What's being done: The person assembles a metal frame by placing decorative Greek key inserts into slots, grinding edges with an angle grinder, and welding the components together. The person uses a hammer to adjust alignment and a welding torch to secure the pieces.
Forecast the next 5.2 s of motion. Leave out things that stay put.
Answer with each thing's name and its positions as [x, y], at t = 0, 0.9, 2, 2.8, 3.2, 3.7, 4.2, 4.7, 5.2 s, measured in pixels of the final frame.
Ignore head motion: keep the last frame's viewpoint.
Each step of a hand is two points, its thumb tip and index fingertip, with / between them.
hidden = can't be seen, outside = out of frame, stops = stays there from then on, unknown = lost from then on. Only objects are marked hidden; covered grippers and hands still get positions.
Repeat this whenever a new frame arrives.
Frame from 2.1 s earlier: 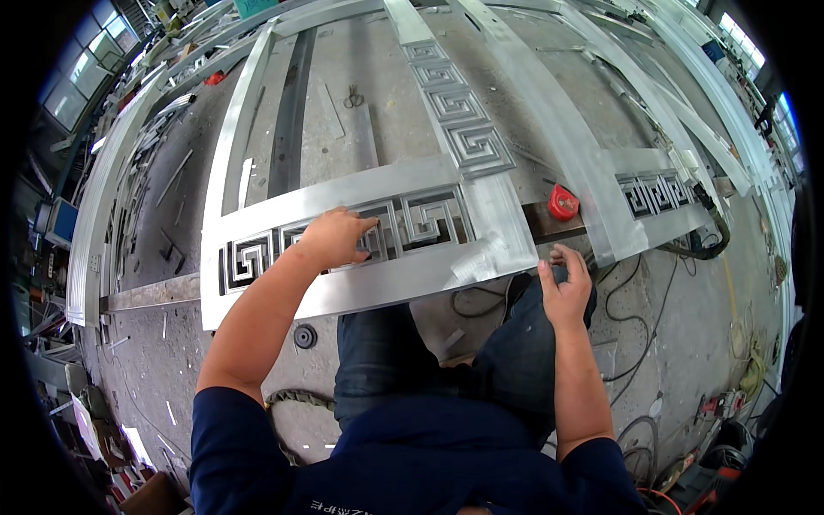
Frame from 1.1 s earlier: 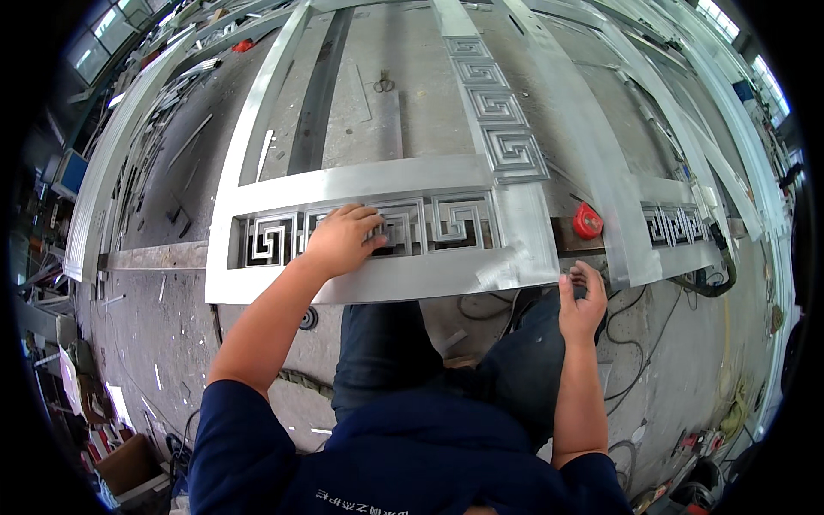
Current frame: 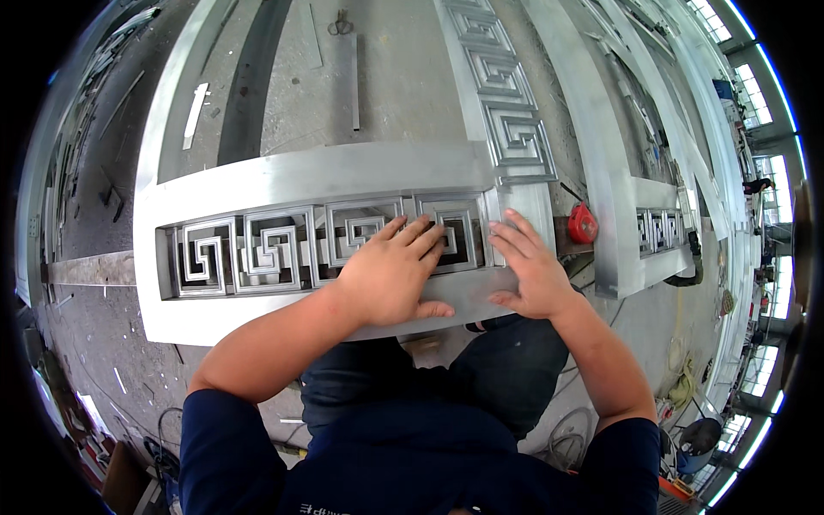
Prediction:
left hand: [449, 312]/[437, 241] [442, 327]/[432, 268] [440, 323]/[434, 271] [438, 325]/[432, 271] [438, 324]/[431, 273] [432, 275]/[435, 256] [421, 199]/[446, 134] [407, 195]/[444, 128] [414, 192]/[449, 129]
right hand: [481, 301]/[492, 243] [506, 267]/[514, 240] [483, 199]/[462, 150] [482, 199]/[464, 143] [498, 184]/[501, 155] [530, 286]/[534, 284] [517, 283]/[522, 283] stops

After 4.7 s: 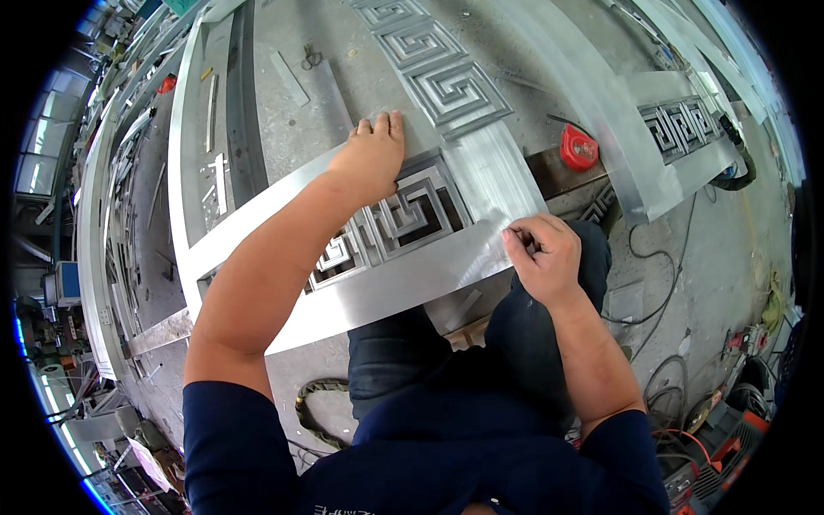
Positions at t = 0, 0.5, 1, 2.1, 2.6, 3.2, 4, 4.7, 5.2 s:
left hand: [384, 186]/[390, 113] [387, 181]/[393, 112] [324, 232]/[319, 189] [408, 141]/[387, 129] [440, 288]/[405, 227] [449, 293]/[417, 231] [452, 301]/[422, 242] [450, 310]/[420, 255] [450, 307]/[422, 251]
right hand: [508, 233]/[514, 233] [508, 232]/[514, 233] [506, 234]/[515, 223] [469, 433]/[414, 425] [529, 276]/[520, 258] [488, 207]/[505, 152] [480, 198]/[492, 133] unknown

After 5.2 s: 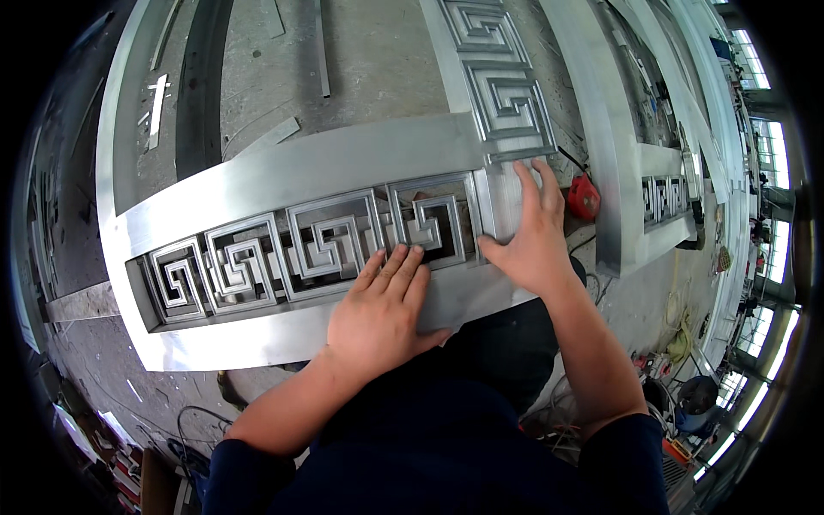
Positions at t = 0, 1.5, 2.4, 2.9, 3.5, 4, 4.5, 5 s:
left hand: [440, 329]/[421, 269] [445, 316]/[421, 255] [441, 315]/[422, 256] [425, 313]/[408, 253] [406, 303]/[398, 247] [411, 303]/[401, 249] [418, 300]/[407, 243] [449, 300]/[427, 241]
right hand: [489, 237]/[519, 164] [488, 239]/[489, 227] [479, 231]/[476, 210] [590, 280]/[584, 282] [613, 325]/[609, 317] [559, 314]/[560, 311] [546, 298]/[547, 295] [554, 274]/[551, 272]

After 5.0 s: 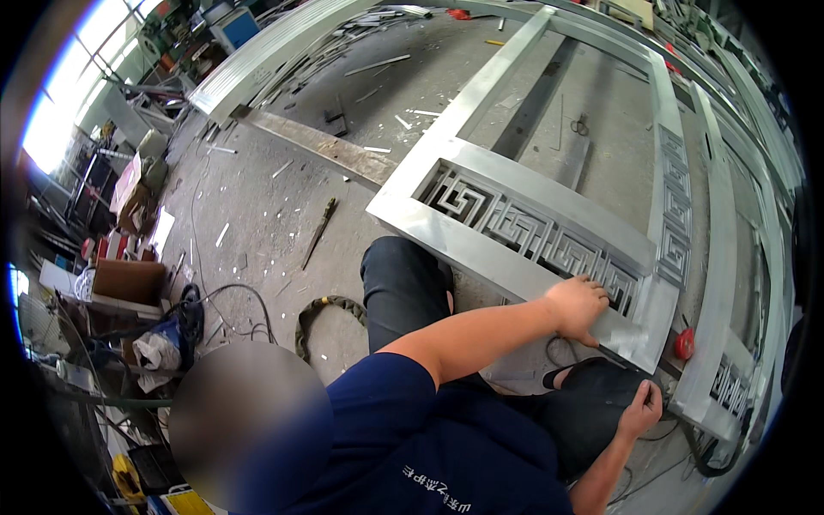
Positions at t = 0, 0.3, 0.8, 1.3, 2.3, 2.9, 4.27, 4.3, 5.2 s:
flat metal file with black and yellow handle: [319, 232] [319, 232] [319, 232] [319, 232] [325, 237] [328, 229] [740, 385] [740, 387] [710, 260]
left hand: [590, 346]/[599, 304] [593, 346]/[600, 306] [590, 349]/[597, 307] [366, 214]/[358, 215] [307, 271]/[302, 268] [325, 259]/[318, 264] [592, 284]/[601, 229] [590, 271]/[601, 215] [606, 280]/[617, 221]
right hand: [647, 382]/[644, 383] [648, 373]/[645, 376] [641, 373]/[640, 379] [597, 344]/[605, 341] [479, 316]/[488, 263] [469, 317]/[476, 262] [737, 376]/[711, 378] [741, 380]/[715, 380] [734, 295]/[699, 310]

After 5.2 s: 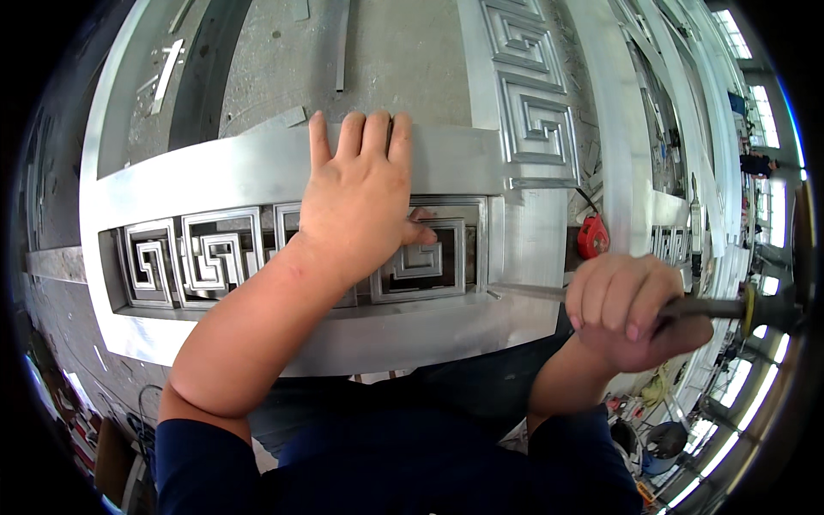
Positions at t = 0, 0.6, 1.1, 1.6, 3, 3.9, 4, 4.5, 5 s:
flat metal file with black and yellow handle: [682, 309] [644, 340] [650, 335] [628, 362] [619, 329] [632, 329] [630, 327] [644, 333] [648, 337]
left hand: [421, 222]/[396, 117] [418, 220]/[396, 113] [420, 216]/[395, 113] [419, 215]/[397, 112] [408, 236]/[409, 112] [411, 243]/[413, 123] unknown
right hand: [715, 333]/[630, 336] [587, 360]/[577, 362] [596, 358]/[588, 360] [584, 381]/[574, 381] [603, 358]/[560, 346] [611, 349]/[570, 352] [617, 349]/[569, 351] [653, 356]/[585, 348] [621, 365]/[599, 358]

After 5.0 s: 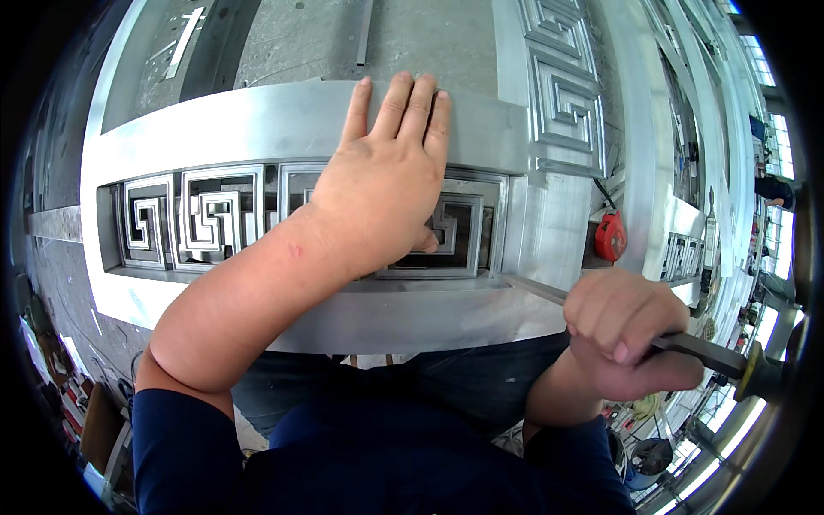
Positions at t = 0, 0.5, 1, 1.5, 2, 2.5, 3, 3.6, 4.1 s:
flat metal file with black and yellow handle: [676, 342] [687, 341] [686, 330] [657, 284] [701, 235] [591, 159] [566, 141] [570, 149] [570, 149]
right hand: [645, 371]/[619, 362] [691, 364]/[628, 356] [694, 353]/[602, 342] [703, 288]/[634, 294] [728, 251]/[697, 176] [580, 165]/[605, 132] [552, 163]/[578, 132] [592, 184]/[611, 163] [597, 185]/[607, 169]

